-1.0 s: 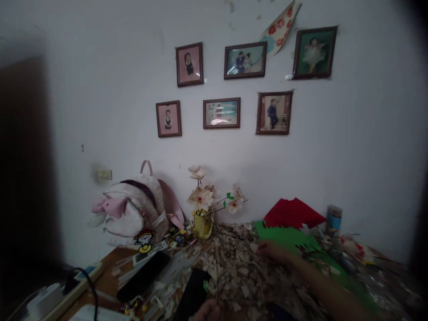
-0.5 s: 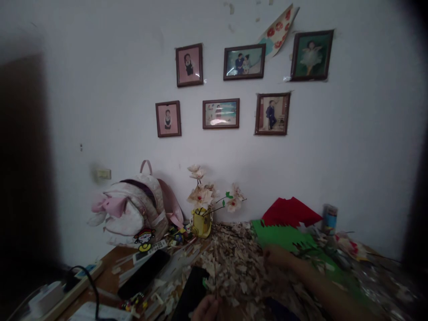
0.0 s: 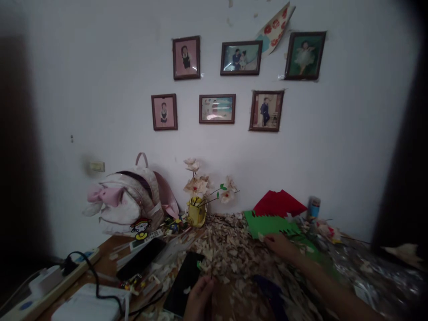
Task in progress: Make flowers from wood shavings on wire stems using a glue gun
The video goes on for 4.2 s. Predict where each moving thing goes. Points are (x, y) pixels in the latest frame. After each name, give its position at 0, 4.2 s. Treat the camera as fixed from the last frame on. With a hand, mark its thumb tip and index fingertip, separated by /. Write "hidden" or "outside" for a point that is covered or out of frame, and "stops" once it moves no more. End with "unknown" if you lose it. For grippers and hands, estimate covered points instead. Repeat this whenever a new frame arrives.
wood-shaving flower on a wire stem: (214, 225) (249, 298)
left hand: (215, 280)/(216, 283) (234, 294)/(241, 300)
right hand: (262, 239)/(267, 246) (266, 291)/(259, 285)

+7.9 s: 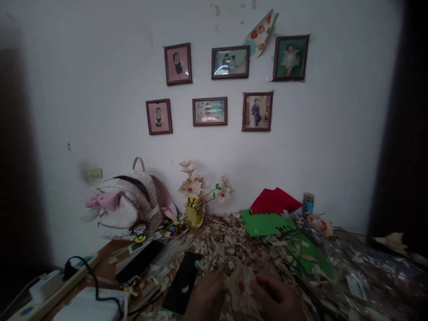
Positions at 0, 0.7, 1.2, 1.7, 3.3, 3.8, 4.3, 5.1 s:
wood-shaving flower on a wire stem: (241, 286) (240, 286) (239, 284) (237, 284) (242, 288) (242, 286) (243, 289) (227, 269)
left hand: (225, 287)/(234, 288) (226, 287)/(234, 286) (225, 285)/(232, 290) (227, 287)/(234, 289) (225, 286)/(234, 290) (224, 286)/(233, 291) (230, 290)/(240, 286) (218, 275)/(225, 277)

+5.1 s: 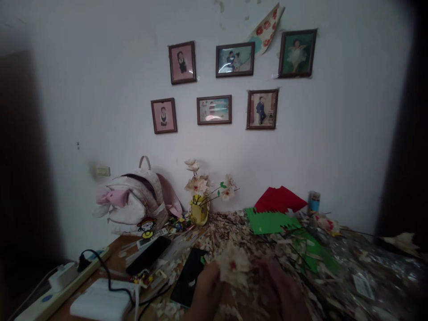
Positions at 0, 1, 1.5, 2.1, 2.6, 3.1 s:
wood-shaving flower on a wire stem: (233, 265) (210, 220) (220, 218) (239, 210) (211, 223) (226, 219)
left hand: (225, 270)/(231, 272) (229, 258)/(227, 259) (233, 274)/(230, 280) (213, 268)/(217, 256) (213, 244)/(214, 246) (231, 261)/(226, 264)
right hand: (269, 263)/(257, 265) (234, 284)/(232, 289) (236, 280)/(234, 284) (245, 273)/(243, 280) (230, 291)/(228, 297) (233, 287)/(231, 294)

